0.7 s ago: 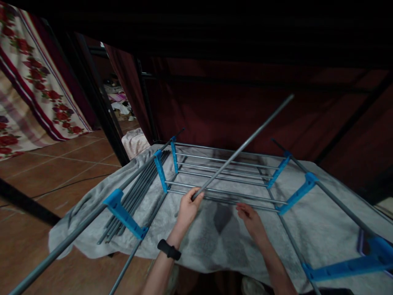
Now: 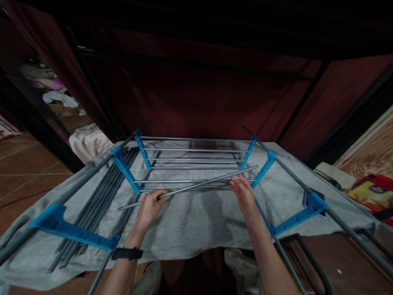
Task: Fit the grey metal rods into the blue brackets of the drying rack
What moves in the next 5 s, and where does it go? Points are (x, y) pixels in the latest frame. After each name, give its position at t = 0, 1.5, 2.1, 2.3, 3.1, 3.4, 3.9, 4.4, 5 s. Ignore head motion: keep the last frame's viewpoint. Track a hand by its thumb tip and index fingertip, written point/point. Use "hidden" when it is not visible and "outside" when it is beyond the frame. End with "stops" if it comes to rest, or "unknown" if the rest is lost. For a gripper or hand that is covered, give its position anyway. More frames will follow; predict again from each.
grey metal rod: (192, 187) (209, 193) (205, 191) (204, 191) (192, 188) (190, 187) (190, 186) (190, 185) (195, 189)
left hand: (169, 196)/(169, 195) (149, 199)/(148, 193) (142, 192)/(137, 192) (144, 190)/(141, 190) (149, 193)/(147, 190) (152, 192)/(150, 190) (152, 191)/(150, 189) (152, 191)/(150, 187) (148, 187)/(148, 186)
right hand: (237, 182)/(238, 177) (252, 192)/(252, 189) (251, 191)/(251, 189) (251, 189)/(252, 188) (244, 181)/(246, 180) (244, 179)/(246, 179) (246, 180)/(251, 184) (248, 179)/(251, 181) (250, 187)/(253, 186)

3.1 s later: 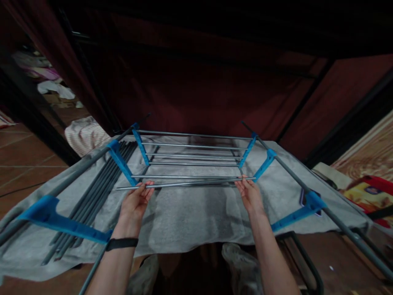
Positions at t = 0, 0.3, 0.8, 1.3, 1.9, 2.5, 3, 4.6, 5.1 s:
grey metal rod: (189, 184) (187, 183) (187, 182) (187, 181) (192, 185) (193, 187) (192, 187) (168, 176) (156, 170)
left hand: (146, 188)/(143, 185) (149, 187)/(147, 185) (148, 186)/(147, 184) (149, 186)/(146, 182) (144, 182)/(145, 181) (134, 180)/(128, 178) (132, 178)/(128, 177) (164, 174)/(156, 168) (174, 178)/(167, 171)
right hand: (242, 179)/(244, 177) (242, 176)/(244, 177) (244, 177)/(249, 181) (246, 177)/(249, 178) (247, 184)/(250, 184) (251, 194)/(254, 189) (251, 197)/(253, 191) unknown

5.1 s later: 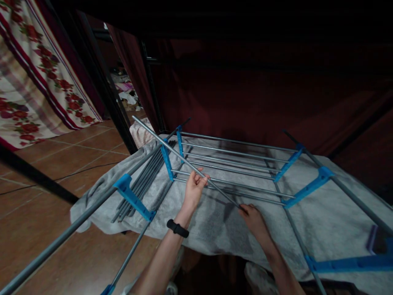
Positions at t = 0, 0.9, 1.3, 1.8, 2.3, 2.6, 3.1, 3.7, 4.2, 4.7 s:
grey metal rod: (193, 167) (198, 115) (257, 146) (225, 184) (224, 190) (232, 198) (232, 202) stops
left hand: (209, 178)/(203, 171) (210, 181)/(210, 172) (200, 185)/(203, 185) (188, 189)/(196, 186) (189, 190)/(197, 190) (196, 194)/(200, 196) (203, 199)/(207, 203) (202, 201)/(207, 205) (195, 198)/(199, 199) (186, 198)/(190, 194)
right hand: (240, 210)/(238, 208) (236, 206)/(233, 201) (256, 195)/(254, 192) (269, 193)/(268, 188) (277, 195)/(278, 196) (281, 205)/(283, 206) (287, 214)/(285, 207) (283, 215)/(285, 210) (279, 213)/(280, 208) (278, 213)/(279, 208)

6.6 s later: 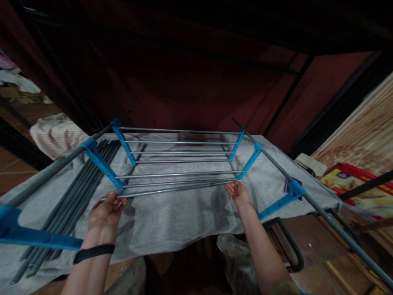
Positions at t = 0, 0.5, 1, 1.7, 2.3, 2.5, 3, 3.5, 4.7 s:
left hand: (118, 197)/(110, 197) (116, 200)/(112, 195) (116, 195)/(117, 192) (124, 195)/(123, 189) (128, 190)/(127, 189) (128, 189)/(127, 189) (129, 190)/(129, 188) (130, 190)/(129, 188) (129, 187)/(126, 184)
right hand: (234, 183)/(236, 182) (233, 177)/(236, 179) (236, 171)/(239, 176) (238, 169)/(240, 169) (239, 170)/(240, 173) (238, 173)/(240, 175) (237, 177)/(238, 177) (236, 181)/(238, 180) (238, 186)/(239, 183)

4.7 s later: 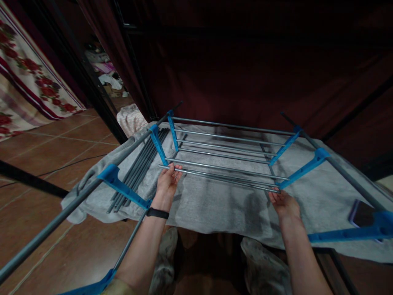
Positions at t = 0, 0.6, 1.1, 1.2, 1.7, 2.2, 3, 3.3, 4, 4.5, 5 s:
grey metal rod: (215, 179) (216, 180) (225, 181) (226, 181) (231, 183) (232, 185) (234, 185) (233, 186) (229, 184) (228, 179) (230, 181)
left hand: (174, 167)/(173, 165) (179, 170)/(177, 169) (182, 172)/(182, 171) (184, 173)/(184, 171) (191, 178)/(191, 176) (210, 183)/(211, 184) (206, 189)/(212, 190) (205, 190)/(210, 190) (213, 189)/(215, 186) (213, 184)/(216, 183) (215, 185)/(216, 185)
right hand: (278, 193)/(281, 190) (276, 191)/(277, 188) (267, 188)/(270, 185) (264, 187)/(267, 185) (258, 185)/(259, 184) (258, 185)/(259, 186) (256, 184)/(259, 184) (255, 185)/(259, 185) (257, 182)/(257, 181) (261, 173)/(261, 172) (266, 176)/(264, 175)

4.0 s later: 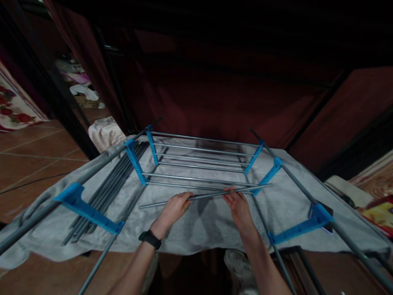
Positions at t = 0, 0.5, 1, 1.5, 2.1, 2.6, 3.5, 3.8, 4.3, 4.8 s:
grey metal rod: (208, 195) (206, 190) (209, 192) (215, 194) (218, 193) (216, 196) (215, 198) (214, 196) (216, 195) (218, 192)
left hand: (193, 202)/(195, 199) (192, 197)/(196, 196) (195, 198)/(196, 198) (195, 201)/(197, 199) (194, 201)/(196, 200) (197, 204)/(202, 197) (198, 205)/(203, 198) (197, 205)/(202, 197) (192, 201)/(196, 199) (193, 200)/(197, 199)
right hand: (232, 191)/(233, 190) (234, 182)/(235, 181) (238, 185)/(237, 184) (236, 189)/(237, 188) (234, 191)/(237, 188) (235, 193)/(237, 190) (233, 194)/(236, 190) (235, 193)/(236, 191) (236, 190)/(238, 189) (236, 189)/(238, 187)

